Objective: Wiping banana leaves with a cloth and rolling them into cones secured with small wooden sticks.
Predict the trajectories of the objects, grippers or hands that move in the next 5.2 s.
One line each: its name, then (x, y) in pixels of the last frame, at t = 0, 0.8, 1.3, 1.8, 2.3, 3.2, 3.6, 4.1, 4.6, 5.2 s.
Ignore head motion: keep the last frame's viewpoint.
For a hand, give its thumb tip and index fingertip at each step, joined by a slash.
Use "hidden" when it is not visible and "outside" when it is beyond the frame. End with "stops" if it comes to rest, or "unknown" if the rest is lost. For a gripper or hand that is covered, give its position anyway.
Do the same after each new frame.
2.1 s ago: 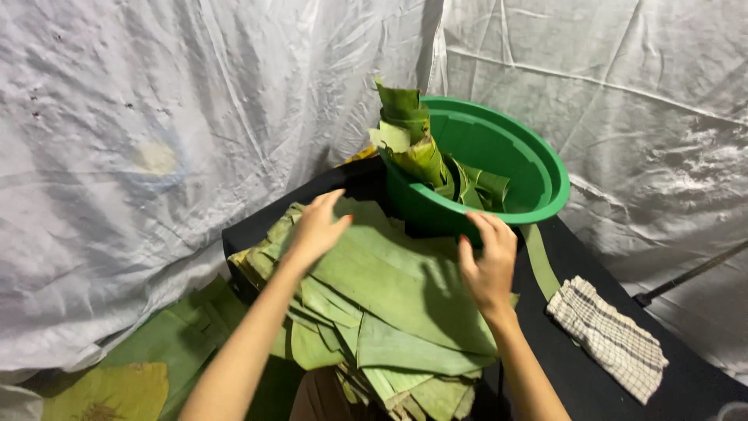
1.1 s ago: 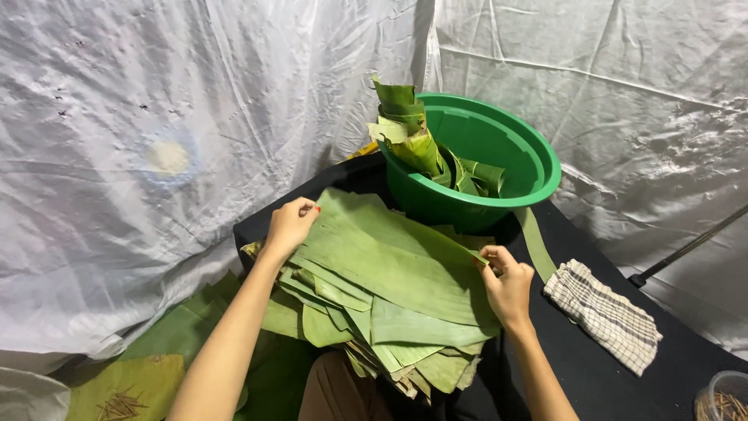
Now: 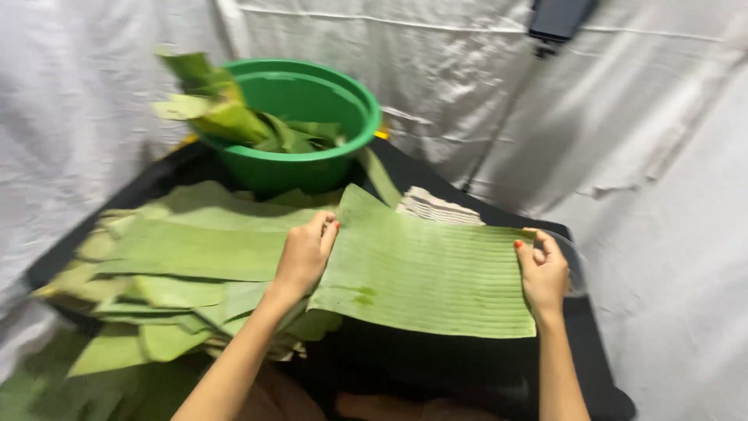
wide banana leaf piece: (427, 275) (453, 321) (445, 320) (447, 316) (446, 309) (456, 316) (457, 317) (433, 319) (467, 327) (473, 325)
checkered cloth: (438, 210) (438, 210) (438, 210) (434, 218) (450, 191) (444, 304) (444, 306) (476, 328) (430, 299) (432, 295)
left hand: (336, 226)/(337, 222) (385, 283)/(385, 257) (384, 284)/(379, 261) (384, 283)/(380, 260) (382, 278)/(381, 254) (382, 280)/(381, 259) stops
right hand: (521, 244)/(528, 232) (518, 316)/(529, 299) (504, 320)/(509, 301) (436, 244)/(439, 220) (468, 208)/(464, 205) (405, 297)/(413, 272) (406, 295)/(414, 274) (436, 306)/(448, 285) (388, 290)/(396, 268) (395, 289)/(401, 265)

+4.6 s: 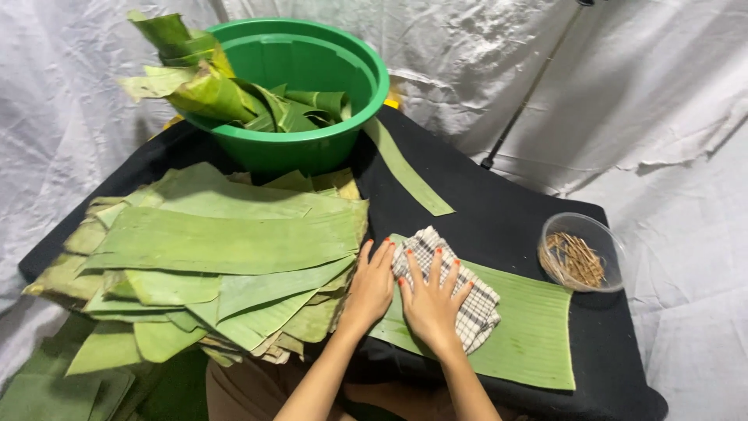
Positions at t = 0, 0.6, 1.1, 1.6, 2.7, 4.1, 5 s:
wide banana leaf piece: (489, 325) (494, 323) (462, 310) (461, 311) (463, 309) (463, 311) (475, 295)
checkered cloth: (448, 290) (456, 284) (532, 328) (495, 308) (540, 325) (478, 205) (478, 222)
left hand: (386, 270)/(391, 247) (391, 272)/(396, 249) (394, 271)/(396, 246) (392, 270)/(391, 245) (388, 270)/(386, 244) (395, 273)/(383, 247) (402, 266)/(400, 257)
right hand: (401, 280)/(412, 255) (410, 280)/(417, 253) (483, 307)/(498, 284) (447, 294)/(455, 268) (497, 308)/(506, 284) (463, 216)/(451, 198) (549, 287)/(539, 273)

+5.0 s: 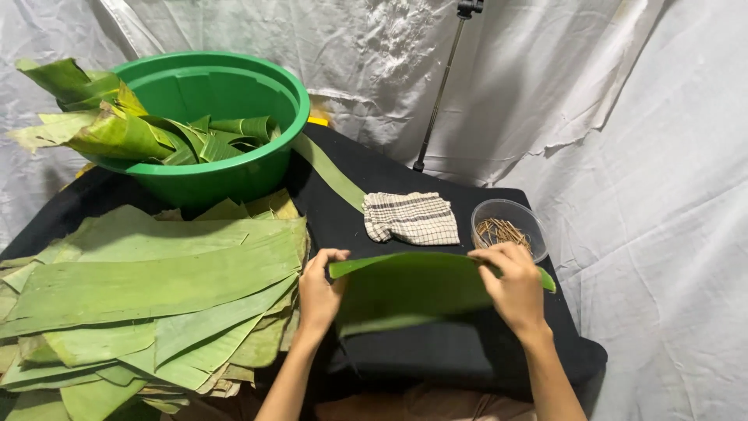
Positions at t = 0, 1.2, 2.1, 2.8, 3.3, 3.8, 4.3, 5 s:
wide banana leaf piece: (418, 287) (418, 298) (429, 303) (413, 303) (413, 301) (438, 302) (416, 299) (422, 305)
checkered cloth: (411, 219) (412, 215) (393, 281) (446, 285) (454, 283) (399, 281) (406, 194) (415, 213)
left hand: (348, 272)/(345, 264) (347, 285)/(335, 261) (339, 293)/(336, 263) (342, 287)/(338, 262) (337, 286)/(336, 262) (338, 287)/(333, 262) (342, 286)/(333, 260) (354, 292)/(338, 280)
right hand: (480, 267)/(469, 257) (399, 243)/(398, 214) (357, 323)/(354, 282) (402, 296)/(407, 272) (414, 288)/(420, 264) (362, 295)/(364, 268) (396, 206)/(394, 182) (490, 301)/(511, 285)

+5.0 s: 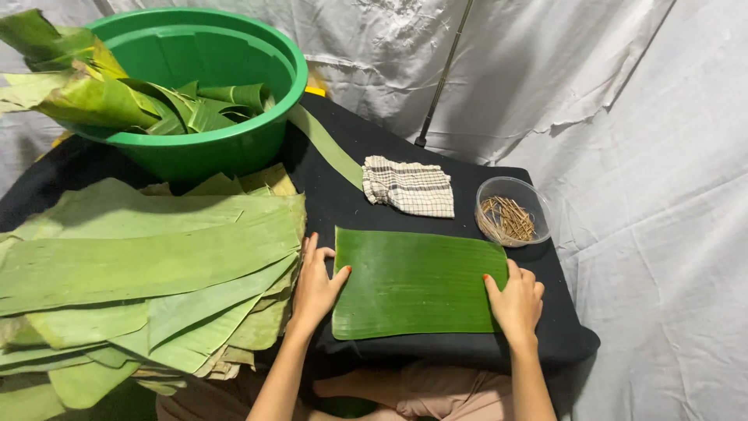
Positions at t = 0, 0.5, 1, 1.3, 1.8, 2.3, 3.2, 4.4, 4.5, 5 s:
wide banana leaf piece: (418, 284) (420, 233) (397, 264) (404, 259) (400, 246) (399, 253) (398, 197) (400, 206) (401, 203) (399, 198)
left hand: (349, 271)/(333, 258) (326, 233)/(336, 220) (310, 282)/(313, 277) (323, 262)/(325, 254) (350, 226)/(366, 227) (376, 234)/(375, 221) (389, 203)/(383, 199) (401, 167)/(395, 184) (411, 174)/(401, 178) (398, 200)/(400, 217)
right hand: (487, 280)/(508, 264) (520, 253)/(524, 242) (495, 276)/(486, 265) (476, 267)/(470, 252) (433, 300)/(418, 279) (412, 320)/(423, 227) (399, 254)/(404, 232) (402, 240)/(413, 226) (400, 243)/(410, 228) (398, 244)/(406, 227)

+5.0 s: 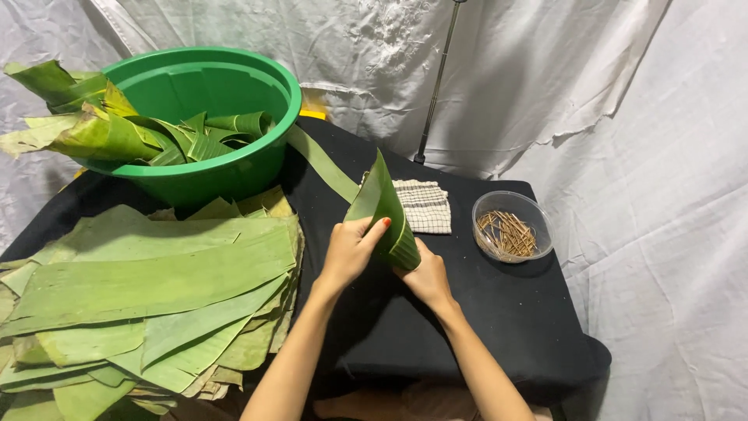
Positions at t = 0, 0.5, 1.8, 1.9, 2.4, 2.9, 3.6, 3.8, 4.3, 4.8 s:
wide banana leaf piece: (389, 220) (384, 219) (382, 228) (381, 226) (384, 224) (383, 233) (377, 241) (373, 245) (365, 239) (370, 234)
left hand: (384, 223)/(387, 239) (398, 235)/(383, 240) (373, 248)/(381, 248) (374, 244)/(382, 243) (369, 246)/(369, 239) (375, 245)/(378, 254) (391, 272)/(382, 260) (386, 269)/(379, 262) (371, 258)/(365, 253) (378, 251)/(371, 247)
right hand: (391, 266)/(400, 248) (419, 262)/(418, 247) (386, 275)/(399, 243) (389, 271)/(404, 241) (394, 266)/(404, 247) (408, 266)/(416, 244) (416, 263)/(414, 244) (409, 266)/(405, 241) (432, 254)/(431, 241) (435, 250)/(435, 239)

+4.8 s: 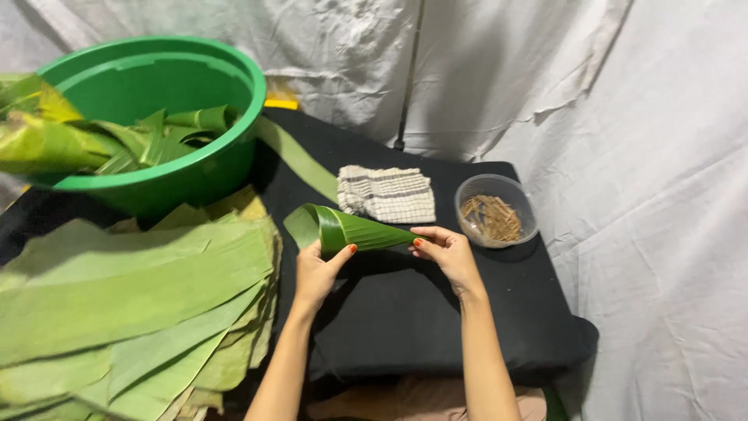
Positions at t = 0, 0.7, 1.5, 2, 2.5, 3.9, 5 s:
wide banana leaf piece: (346, 230) (458, 179) (444, 177) stops
left hand: (355, 248)/(348, 244) (463, 196)/(456, 191) stops
right hand: (415, 241)/(414, 230) (516, 206)/(517, 192) (501, 224)/(502, 233) (498, 225)/(498, 233) (497, 220)/(492, 221) (489, 230)/(490, 231) (495, 222)/(488, 210)

